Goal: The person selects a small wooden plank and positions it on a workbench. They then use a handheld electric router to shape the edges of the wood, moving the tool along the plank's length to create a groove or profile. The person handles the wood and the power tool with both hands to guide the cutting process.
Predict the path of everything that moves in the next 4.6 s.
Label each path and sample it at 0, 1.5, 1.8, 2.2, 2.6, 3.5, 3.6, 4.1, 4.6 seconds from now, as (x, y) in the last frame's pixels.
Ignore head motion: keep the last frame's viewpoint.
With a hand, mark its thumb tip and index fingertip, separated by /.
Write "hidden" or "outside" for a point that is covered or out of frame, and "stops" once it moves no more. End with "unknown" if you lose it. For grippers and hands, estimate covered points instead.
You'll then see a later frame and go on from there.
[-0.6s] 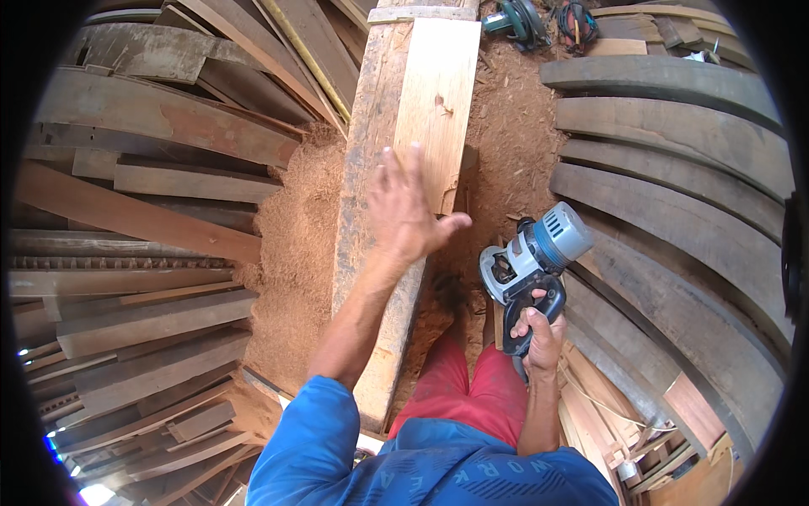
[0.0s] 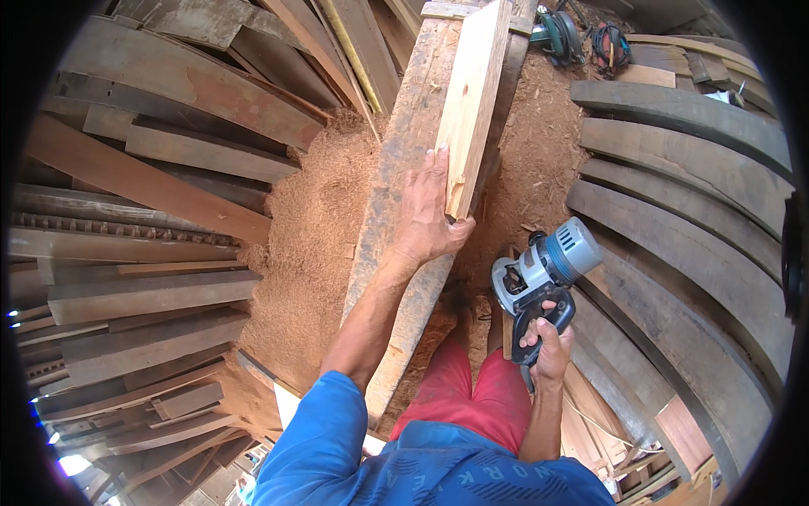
short pale wooden plank: (470, 108) (498, 117) (492, 114) (504, 110) stops
blue and silver electric router: (546, 272) (598, 254) (556, 219) (513, 239) (520, 222) (527, 206) (527, 204) (532, 189) (538, 170)
left hand: (461, 217)/(441, 147) (477, 151)/(443, 114) (461, 135)/(455, 114) (464, 134)/(461, 115) (463, 134)/(462, 128) (455, 132)/(459, 115) (455, 135)/(457, 117) (453, 129)/(458, 117) (458, 136)/(460, 118)
right hand: (543, 319)/(547, 305) (557, 342)/(572, 317) (500, 328)/(521, 304) (436, 314)/(452, 305) (438, 295)/(454, 286) (447, 280)/(463, 269) (448, 278)/(464, 268) (453, 266)/(470, 255) (460, 249)/(478, 237)

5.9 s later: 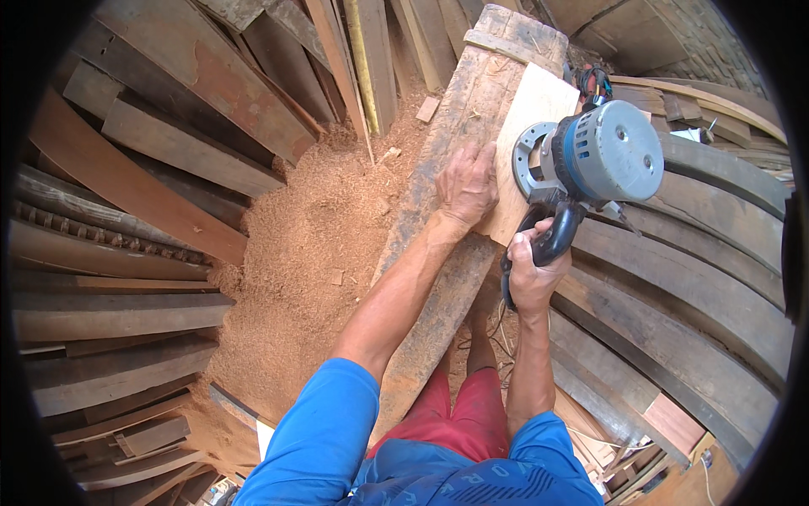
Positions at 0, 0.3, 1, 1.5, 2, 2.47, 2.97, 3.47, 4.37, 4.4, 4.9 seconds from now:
blue and silver electric router: (585, 162) (587, 155) (592, 143) (593, 136) (598, 126) (600, 116) (600, 105) (602, 96) (604, 84) (604, 84) (605, 77)
right hand: (521, 236)/(537, 224) (524, 230)/(540, 217) (531, 218)/(546, 207) (535, 210)/(549, 199) (541, 195)/(557, 184) (547, 182)/(561, 172) (552, 169)/(565, 159) (555, 158)/(568, 149) (563, 141)/(574, 133) (563, 141)/(574, 133) (568, 133)/(578, 127)

